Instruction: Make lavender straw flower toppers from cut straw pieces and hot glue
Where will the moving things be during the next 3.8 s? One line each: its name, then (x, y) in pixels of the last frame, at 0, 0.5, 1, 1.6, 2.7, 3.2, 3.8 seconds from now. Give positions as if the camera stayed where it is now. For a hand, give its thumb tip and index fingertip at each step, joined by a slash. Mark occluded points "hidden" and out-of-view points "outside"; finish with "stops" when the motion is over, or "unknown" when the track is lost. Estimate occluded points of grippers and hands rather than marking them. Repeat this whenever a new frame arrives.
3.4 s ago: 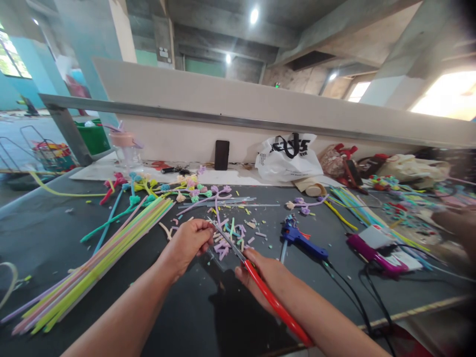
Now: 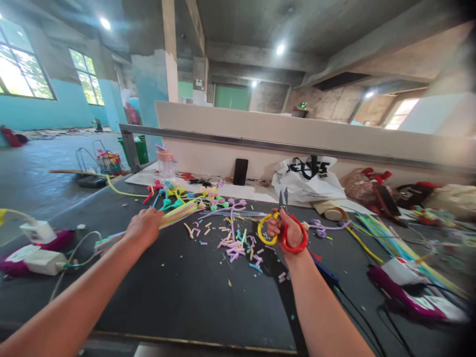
scissors with red and yellow handles: (282, 219) (278, 219) (272, 219) (265, 224) (270, 224) (264, 229) (262, 227)
left hand: (163, 228)/(168, 225) (153, 219)/(155, 221) (160, 226)/(163, 230) (162, 221)/(165, 222) unknown
right hand: (282, 210)/(276, 213) (272, 212)/(268, 213) (266, 213)/(262, 213) (260, 217)/(255, 218) (267, 216)/(260, 218) (255, 225)/(252, 223) (248, 228)/(250, 221)

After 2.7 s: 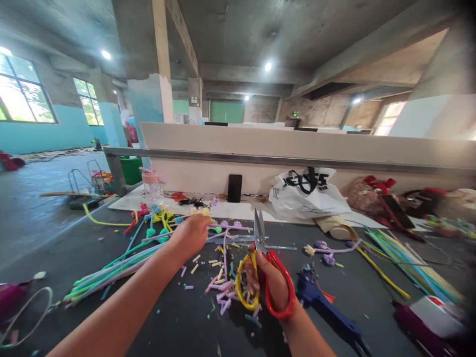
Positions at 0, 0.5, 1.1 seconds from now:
scissors with red and yellow handles: (262, 261) (254, 269) (253, 264)
long lavender straw: hidden (184, 284) (184, 293)
right hand: (258, 251)/(250, 252) (242, 266)/(240, 259) (235, 267)/(240, 254)

